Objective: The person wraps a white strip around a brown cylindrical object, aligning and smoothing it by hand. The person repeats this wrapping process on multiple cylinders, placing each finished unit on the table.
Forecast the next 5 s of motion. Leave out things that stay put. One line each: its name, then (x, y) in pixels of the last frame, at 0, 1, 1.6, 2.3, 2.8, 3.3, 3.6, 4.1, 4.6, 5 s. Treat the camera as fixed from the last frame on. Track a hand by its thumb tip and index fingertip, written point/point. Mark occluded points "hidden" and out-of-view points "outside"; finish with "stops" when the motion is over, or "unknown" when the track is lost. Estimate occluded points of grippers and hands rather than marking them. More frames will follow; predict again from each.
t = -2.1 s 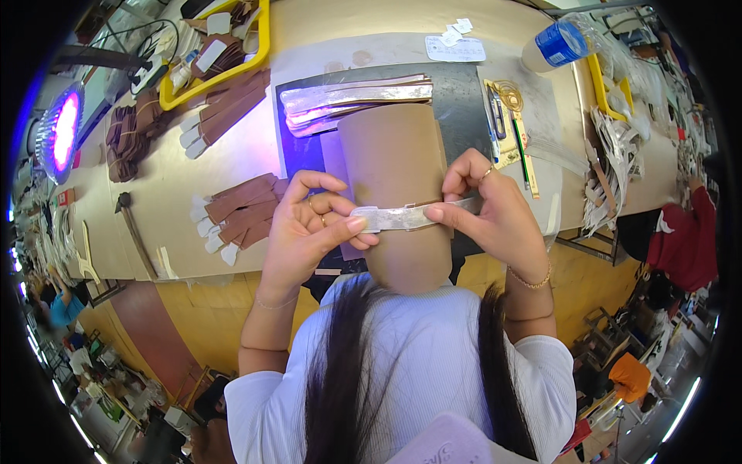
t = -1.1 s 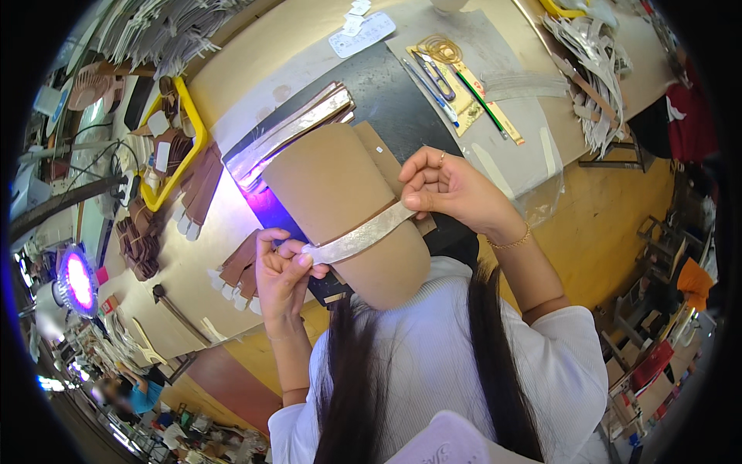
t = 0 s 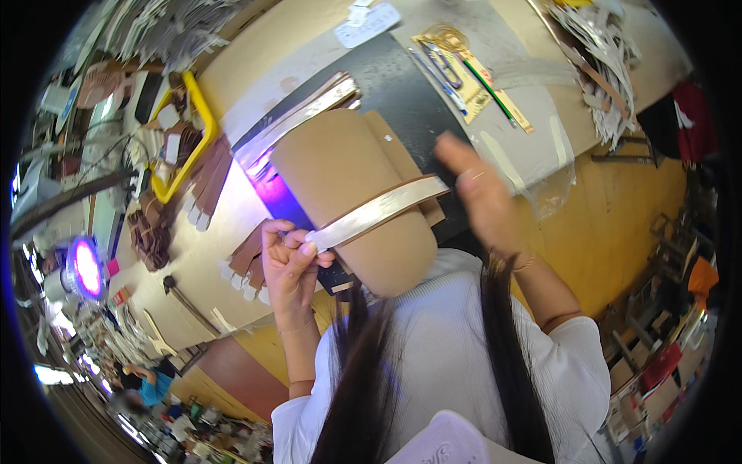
silvery white strip: (378, 210) (384, 211) (302, 118) stops
brown strap with white tab: (380, 216) (377, 220) (305, 121) hidden hidden hidden hidden hidden hidden hidden
silvery white strip: hidden hidden hidden hidden (529, 65) (507, 44) (522, 77) (365, 225) (355, 226) (363, 224)
brown strap with white tab: hidden hidden hidden (260, 238) (263, 237) (246, 257) (434, 193) (367, 204) (364, 207) (382, 223)
left hand: (308, 245)/(287, 224) (323, 244)/(308, 219) (249, 159)/(249, 146) (230, 289)/(224, 283) (247, 274)/(240, 278) (203, 312)/(193, 297) (297, 251)/(296, 230) (292, 229)/(325, 220) (323, 247)/(325, 222) (321, 246)/(322, 223)
right hand: (467, 175)/(448, 151) (468, 171)/(436, 123) (557, 100)/(519, 73) (523, 87)/(518, 74) (541, 68)/(541, 60) (506, 37)/(500, 19) (548, 36)/(539, 19) (365, 220)/(372, 213) (360, 218)/(367, 211) (372, 220)/(371, 204)

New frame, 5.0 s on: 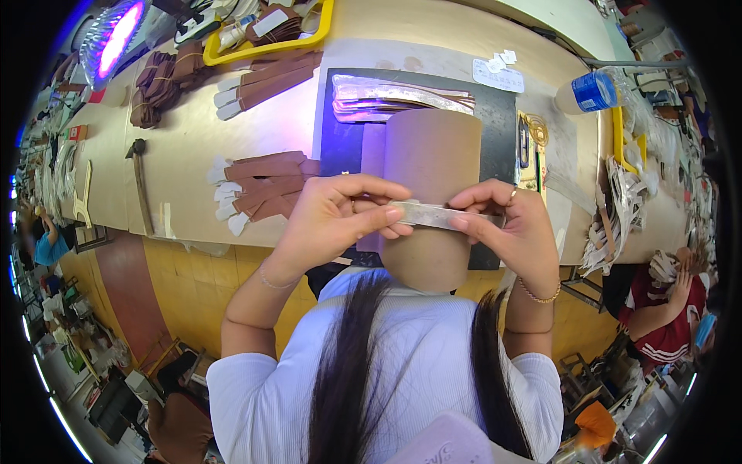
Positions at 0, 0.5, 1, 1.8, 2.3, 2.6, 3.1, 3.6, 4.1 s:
silvery white strip: (445, 217) (451, 218) (439, 214) (418, 212) (411, 211) (423, 209) (455, 198) (419, 199) (441, 199)
brown strap with white tab: (431, 225) (444, 210) (432, 206) (412, 204) (407, 218) (422, 216) (453, 192) (415, 206) (429, 203)
left hand: (396, 212)/(404, 193) (385, 207)/(378, 182) (350, 200)/(339, 170) (357, 197)/(347, 169) (359, 196)/(349, 169) (360, 198)/(349, 172) (368, 203)/(349, 173) (364, 200)/(348, 170) (349, 188)/(338, 158)
right hand: (456, 218)/(457, 207) (465, 216)/(473, 196) (490, 225)/(500, 200) (475, 211)/(479, 197) (462, 230)/(459, 213) (491, 236)/(489, 208) (416, 279)/(417, 215) (460, 233)/(478, 186) (570, 222)/(539, 173)

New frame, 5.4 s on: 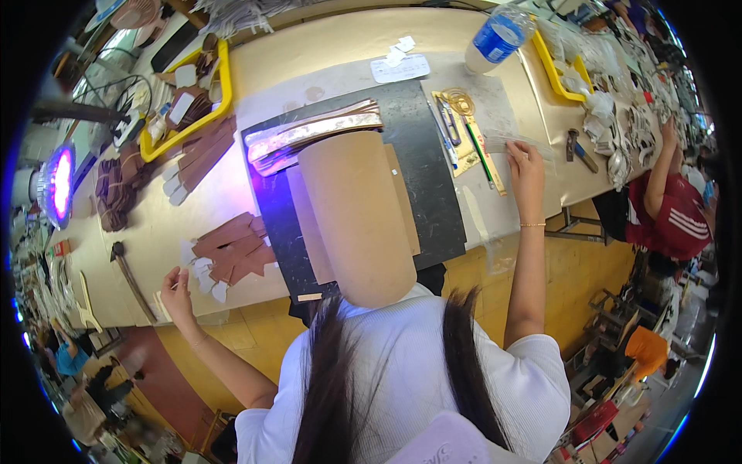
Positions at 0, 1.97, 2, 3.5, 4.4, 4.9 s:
silvery white strip: hidden (482, 200) (455, 193) (387, 228) (372, 240) (351, 246)
brown strap with white tab: hidden (378, 228) (377, 229) (370, 222) (368, 229) (356, 235)
left hand: (185, 269)/(179, 268) (313, 234)/(322, 224) (310, 233)/(323, 225) (311, 243)/(315, 222) (295, 246)/(279, 223) (294, 243)/(280, 219)
right hand: (511, 155)/(511, 145) (480, 183)/(481, 179) (451, 200)/(452, 197) (386, 225)/(391, 218) (416, 226)/(422, 205) (406, 220)/(409, 206)

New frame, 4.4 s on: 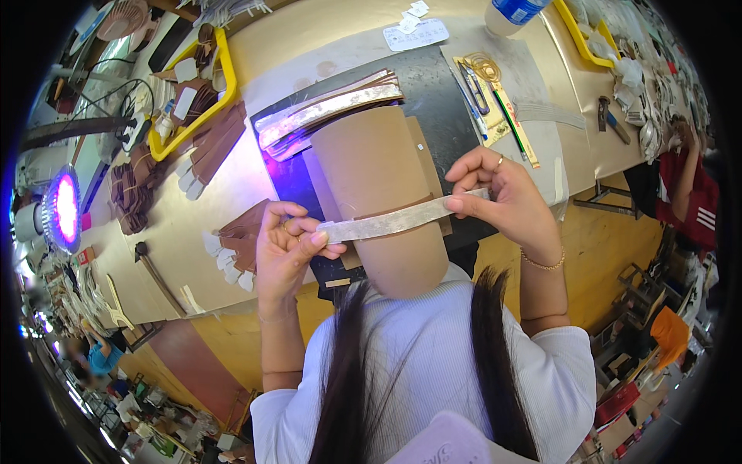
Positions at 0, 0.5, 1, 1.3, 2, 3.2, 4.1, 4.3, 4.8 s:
silvery white strip: (402, 218) (392, 222) (385, 221) (385, 219) (369, 222) (320, 105) stops
brown strap with white tab: (398, 209) (385, 216) (375, 231) (382, 228) (370, 229) (324, 110) hidden hidden hidden
brown strap with white tab: hidden hidden hidden hidden hidden hidden (253, 227) (253, 227) (236, 236)
left hand: (320, 233)/(301, 209) (319, 230)/(302, 204) (319, 231)/(300, 203) (320, 230)/(301, 204) (330, 232)/(305, 208) (257, 142)/(257, 132) (207, 262)/(202, 257) (209, 249)/(203, 244) (191, 233)/(188, 238)
right hand: (450, 206)/(455, 182) (438, 198)/(441, 182) (431, 200)/(434, 189) (438, 224)/(429, 206) (404, 295)/(375, 223) (555, 149)/(511, 125) (543, 122)/(542, 115) (553, 119)/(550, 114) (596, 110)/(597, 105)

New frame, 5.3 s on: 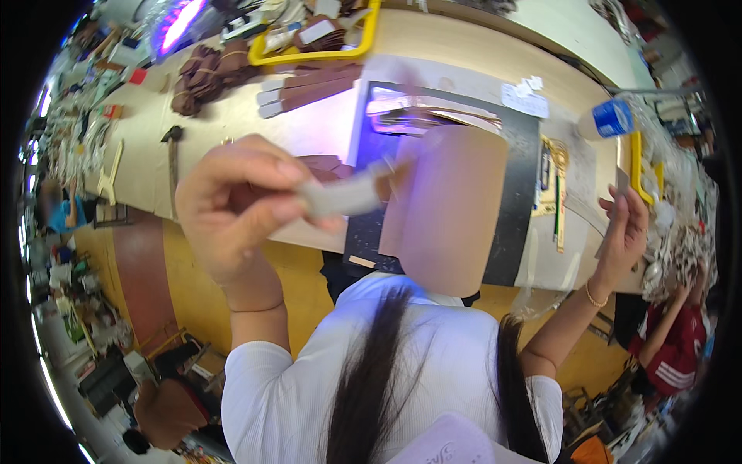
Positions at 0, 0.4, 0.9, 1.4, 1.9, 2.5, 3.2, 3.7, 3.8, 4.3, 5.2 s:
silvery white strip: (603, 220) (602, 223) (464, 224) (460, 224) (464, 228) (462, 228) (459, 232) (456, 230) (456, 231) (437, 228) (429, 218)
brown strap with white tab: (398, 174) (474, 224) (457, 233) (458, 215) (460, 219) (465, 222) (460, 225) (466, 223) (457, 221) (436, 221) (431, 225)
left hand: (295, 202)/(289, 162) (430, 209)/(434, 194) (409, 181)/(431, 200) (427, 217)/(433, 200) (427, 218)/(434, 202) (425, 213)/(431, 202) (421, 213)/(428, 200) (419, 212)/(404, 185) (403, 208)/(387, 181) (384, 207)/(369, 181) unknown
right hand: (621, 201)/(625, 189) (614, 230)/(613, 221) (473, 218)/(477, 220) (472, 220)/(474, 219) (478, 222)/(479, 219) (478, 224)/(486, 221) (477, 227)/(485, 221) (476, 229)/(503, 219) (494, 240)/(508, 230) (500, 224)/(497, 232) (483, 223)/(475, 230)

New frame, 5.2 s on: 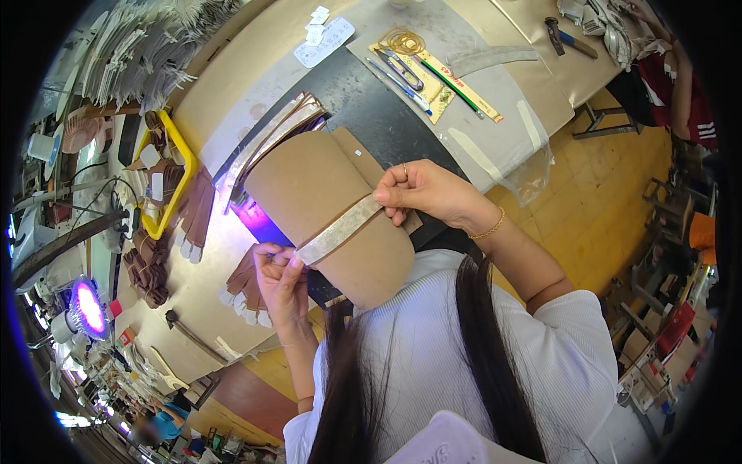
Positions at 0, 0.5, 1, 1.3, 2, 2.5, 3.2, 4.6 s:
silvery white strip: (341, 230) (344, 231) (348, 210) (332, 234) (334, 235) (264, 160) stops
brown strap with white tab: (349, 232) (348, 237) (356, 213) (338, 239) (342, 237) (273, 160) hidden hidden
right hand: (376, 195)/(382, 202) (394, 223)/(382, 201) (340, 347)/(278, 293) (370, 310)/(321, 226) (442, 121)/(405, 75) (445, 96)/(437, 69) (490, 68)/(483, 57) (504, 45)/(498, 33)

